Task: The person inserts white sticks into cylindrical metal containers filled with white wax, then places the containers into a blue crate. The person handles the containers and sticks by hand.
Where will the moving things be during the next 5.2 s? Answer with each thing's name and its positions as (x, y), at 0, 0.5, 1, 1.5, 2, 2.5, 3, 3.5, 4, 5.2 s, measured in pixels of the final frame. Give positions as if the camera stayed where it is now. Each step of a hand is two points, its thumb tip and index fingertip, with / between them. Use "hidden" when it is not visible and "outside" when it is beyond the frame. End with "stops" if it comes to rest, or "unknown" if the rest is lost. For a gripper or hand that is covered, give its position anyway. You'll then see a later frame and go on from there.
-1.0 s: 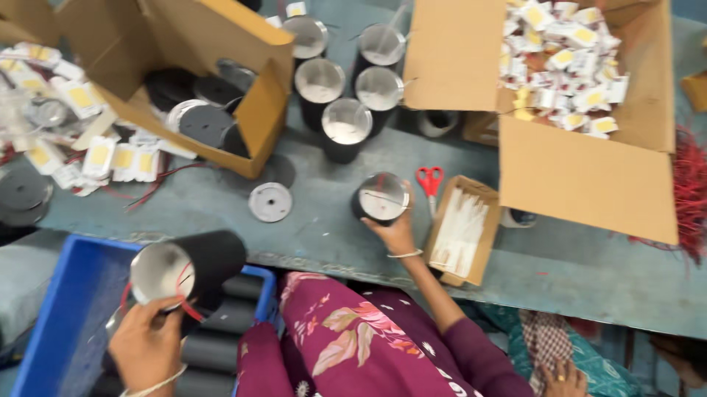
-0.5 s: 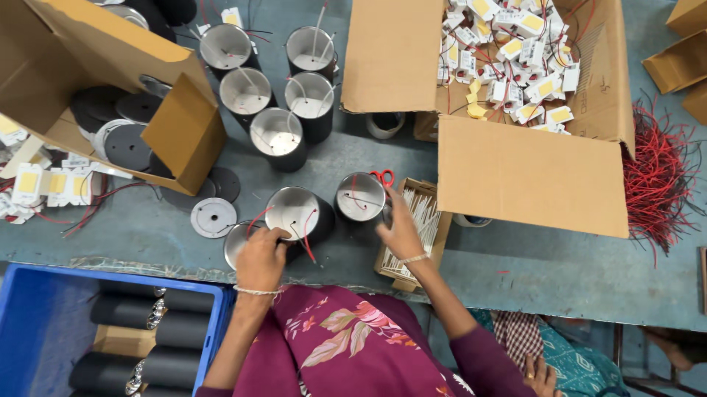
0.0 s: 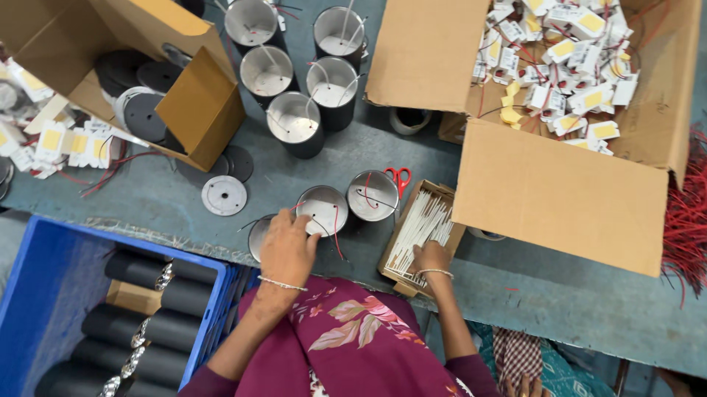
thin white stick: hidden (418, 244) (441, 205) (422, 169) (424, 163) (424, 163) (406, 173) (380, 190) (384, 193) hidden
thin white stick: hidden (416, 257) (493, 202) (460, 172) (467, 171) (468, 173) (436, 184) (397, 191) hidden (397, 212)
left hand: (317, 238)/(308, 220) (367, 200)/(365, 194) (374, 193)/(376, 186) (378, 192)/(381, 182) (377, 189)/(380, 180) (378, 187)/(380, 179) (372, 194)/(377, 185) (373, 203)/(373, 193) (363, 193)/(364, 194) (341, 196)/(347, 190)
right hand: (414, 246)/(419, 257) (417, 251)/(412, 256) (435, 206)/(429, 201) (415, 172)/(414, 163) (415, 165)/(414, 160) (416, 165)/(414, 159) (400, 178)/(395, 172) (379, 190)/(374, 186) (376, 199)/(373, 200) (351, 221)/(351, 208)

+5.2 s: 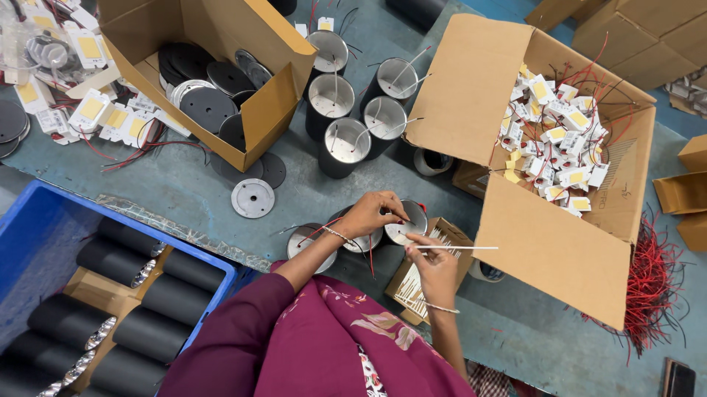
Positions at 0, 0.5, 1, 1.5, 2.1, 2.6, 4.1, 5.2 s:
thin white stick: (455, 247) (457, 251) (450, 246) (452, 246) (451, 241) (450, 244) (442, 219) hidden
right hand: (409, 246)/(409, 236) (419, 226)/(423, 222) (413, 224)/(417, 223) (415, 223)/(420, 221) (415, 220)/(416, 216) (416, 220)/(418, 217) (407, 213)/(401, 214) (424, 230)/(422, 225)

